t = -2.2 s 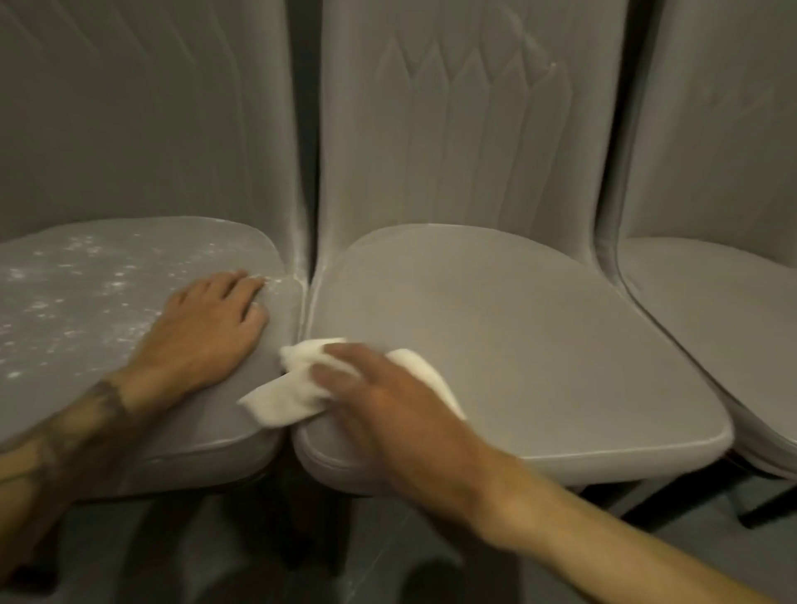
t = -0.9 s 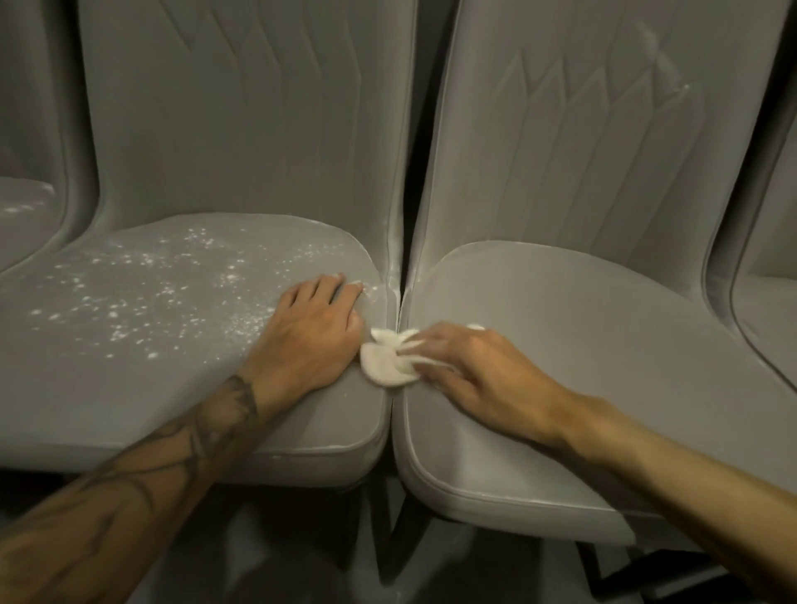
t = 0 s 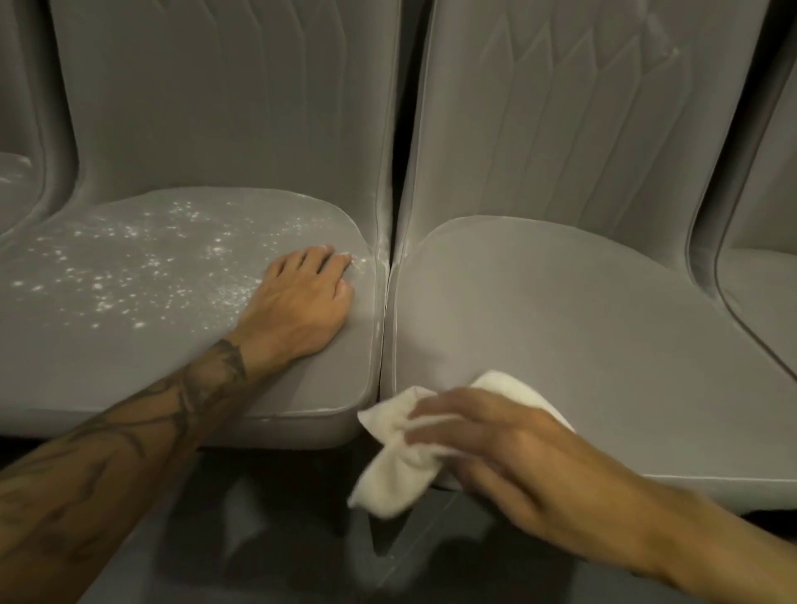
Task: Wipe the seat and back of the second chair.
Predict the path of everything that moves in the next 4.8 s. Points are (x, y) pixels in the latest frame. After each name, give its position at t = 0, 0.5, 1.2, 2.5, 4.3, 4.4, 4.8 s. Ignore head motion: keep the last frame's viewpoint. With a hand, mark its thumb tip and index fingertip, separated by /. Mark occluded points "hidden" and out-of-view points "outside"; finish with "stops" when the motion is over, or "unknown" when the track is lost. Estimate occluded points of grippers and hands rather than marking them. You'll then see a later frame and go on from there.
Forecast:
white cleaning cloth: (417, 438) (441, 441) (462, 426) outside (708, 348) (670, 315) (632, 269)
left hand: (340, 282)/(343, 259) (360, 274)/(359, 253) (393, 286)/(391, 265) (374, 281)/(381, 263) unknown
right hand: (446, 450)/(407, 428) (453, 458)/(421, 428) (456, 447)/(444, 415) outside (713, 309)/(700, 330) (682, 284)/(675, 301) (633, 249)/(628, 264)

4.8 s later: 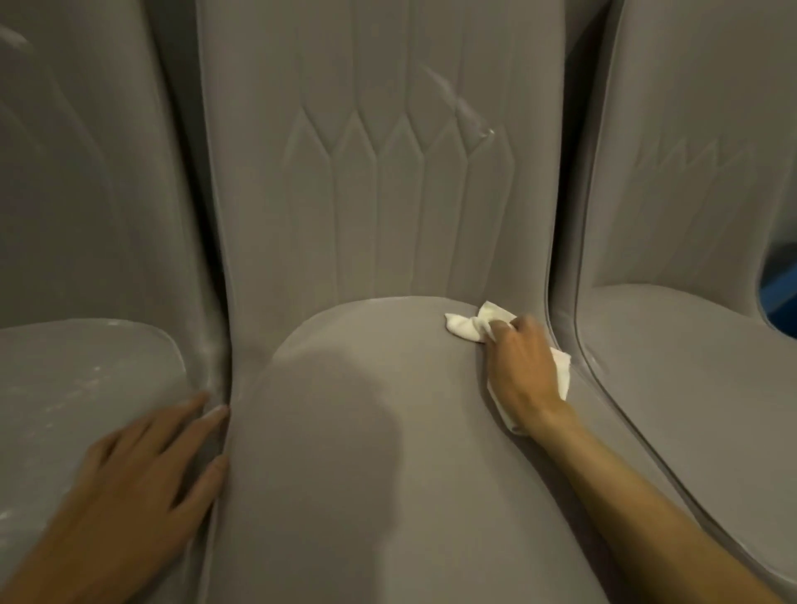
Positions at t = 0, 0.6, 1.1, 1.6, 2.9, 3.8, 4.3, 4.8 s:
white cleaning cloth: (501, 349) (424, 313) (358, 319) (298, 368) (275, 421) (456, 91) (472, 71) (495, 81)
left hand: (217, 462)/(215, 425) (229, 417)/(221, 409) (223, 429)/(226, 411) (220, 441)/(229, 405) (181, 418)/(186, 399) (242, 160)/(206, 95) stops
right hand: (496, 330)/(498, 340) (417, 307)/(407, 296) (340, 316)/(319, 317) (287, 370)/(272, 363) (277, 418)/(252, 412) (462, 115)/(464, 69) (472, 89)/(484, 40) (498, 95)/(508, 49)

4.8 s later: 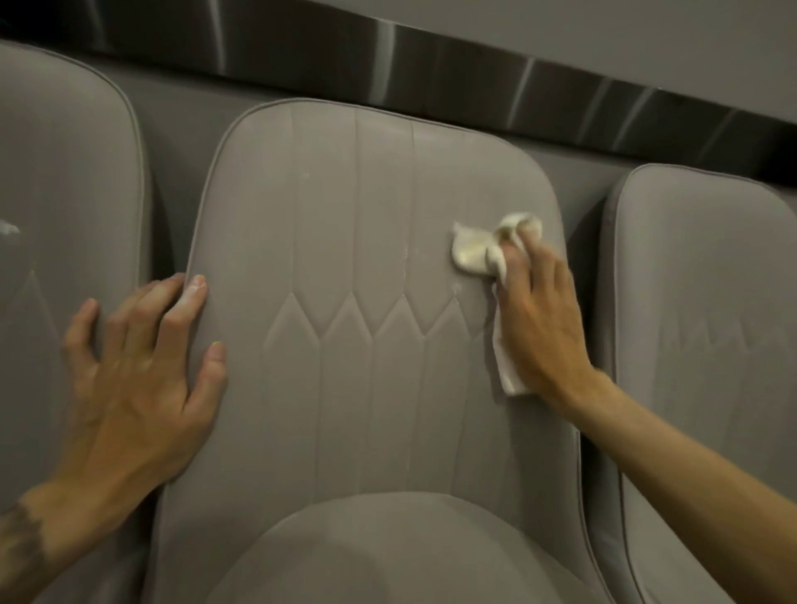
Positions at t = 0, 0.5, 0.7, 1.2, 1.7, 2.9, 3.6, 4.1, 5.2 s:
white cleaning cloth: (498, 268) (455, 354) (470, 262) (470, 315) (451, 283) (409, 256) (356, 446) (383, 365) (404, 278)
right hand: (502, 281)/(509, 241) (473, 369)/(461, 328) (478, 279)/(478, 230) (480, 331)/(472, 287) (459, 297)/(449, 256) (418, 267)/(417, 227) (382, 456)/(359, 433) (395, 368)/(387, 335) (372, 289)/(398, 224)

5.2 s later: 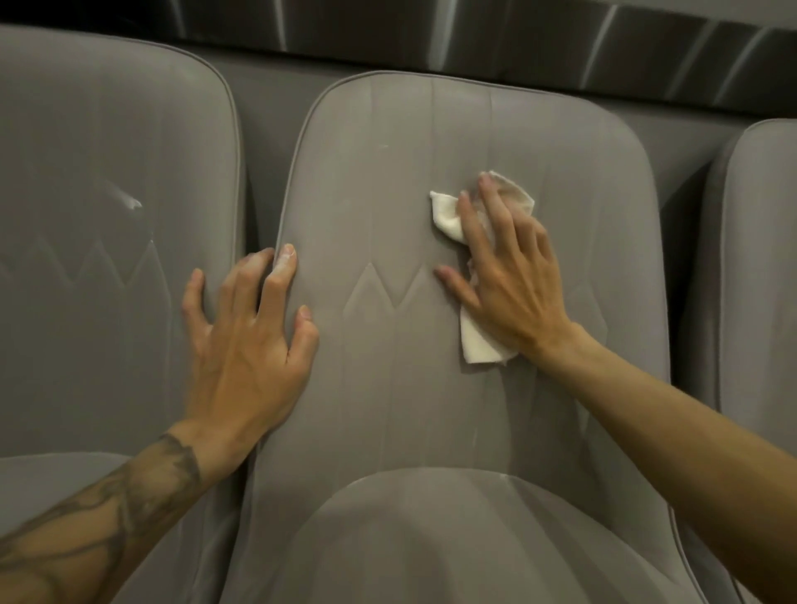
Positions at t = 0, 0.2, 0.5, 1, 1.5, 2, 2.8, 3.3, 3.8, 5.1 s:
white cleaning cloth: (478, 249) (482, 203) (465, 236) (449, 180) (428, 177) (368, 257) (409, 215) (458, 239) (407, 288) (278, 362)
left hand: (298, 310)/(280, 250) (297, 308)/(281, 249) (299, 309)/(281, 250) (298, 310)/(280, 250) (297, 309)/(282, 251) (297, 310)/(281, 250) (296, 309)/(281, 248) (296, 307)/(280, 249) (298, 310)/(280, 250) (204, 352)/(204, 294)
right hand: (445, 261)/(474, 193) (478, 165)/(496, 129) (463, 197)/(469, 188) (463, 116)/(474, 112) (444, 109)/(461, 112) (367, 222)/(378, 218) (409, 159)/(426, 157) (461, 188)/(472, 185) (399, 252)/(407, 244) (268, 319)/(281, 313)

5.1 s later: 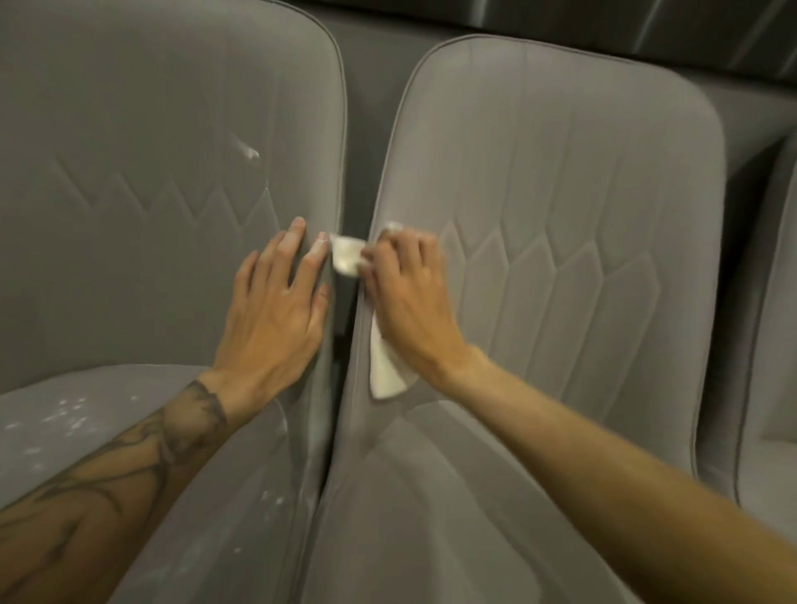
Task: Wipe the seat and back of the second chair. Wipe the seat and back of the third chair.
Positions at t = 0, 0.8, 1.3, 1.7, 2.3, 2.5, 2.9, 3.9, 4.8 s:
white cleaning cloth: (376, 299) (437, 492) (498, 417) (495, 424) (349, 502) (320, 537) (644, 570) (206, 549) (191, 447)
left hand: (319, 286)/(315, 239) (269, 495)/(280, 456) (289, 495)/(298, 457) (301, 491)/(300, 465) (230, 533)/(254, 484) (175, 532)/(216, 488) (126, 501)/(180, 473) outside/(51, 466) outside
right hand: (372, 263)/(378, 258) (451, 502)/(448, 482) (513, 412)/(508, 404) (514, 415)/(505, 408) (357, 485)/(352, 474) (330, 505)/(323, 484) (678, 557)/(664, 548) (193, 534)/(233, 524) (190, 427)/(215, 391)

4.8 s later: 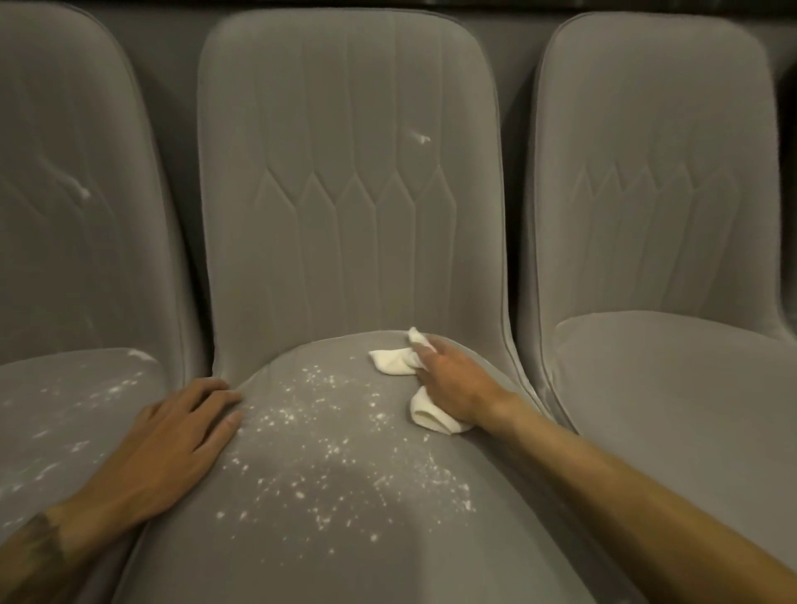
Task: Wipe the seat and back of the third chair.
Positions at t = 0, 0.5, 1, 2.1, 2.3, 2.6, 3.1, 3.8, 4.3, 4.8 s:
white cleaning cloth: (418, 380) (417, 374) (428, 372) (326, 385) (320, 405) (349, 380) (372, 364) (341, 382) (327, 384) (301, 409)
left hand: (234, 414)/(244, 404) (226, 411)/(240, 409) (227, 413)/(243, 410) (185, 419)/(194, 392) (180, 422)/(192, 398) stops
right hand: (420, 363)/(416, 338) (413, 359)/(402, 354) (427, 359)/(420, 349) (326, 361)/(318, 356) (311, 390)/(301, 391) (339, 327)/(339, 330) (373, 339)/(365, 341) (322, 375)/(333, 357) (312, 377)/(321, 367) (299, 402)/(300, 390)

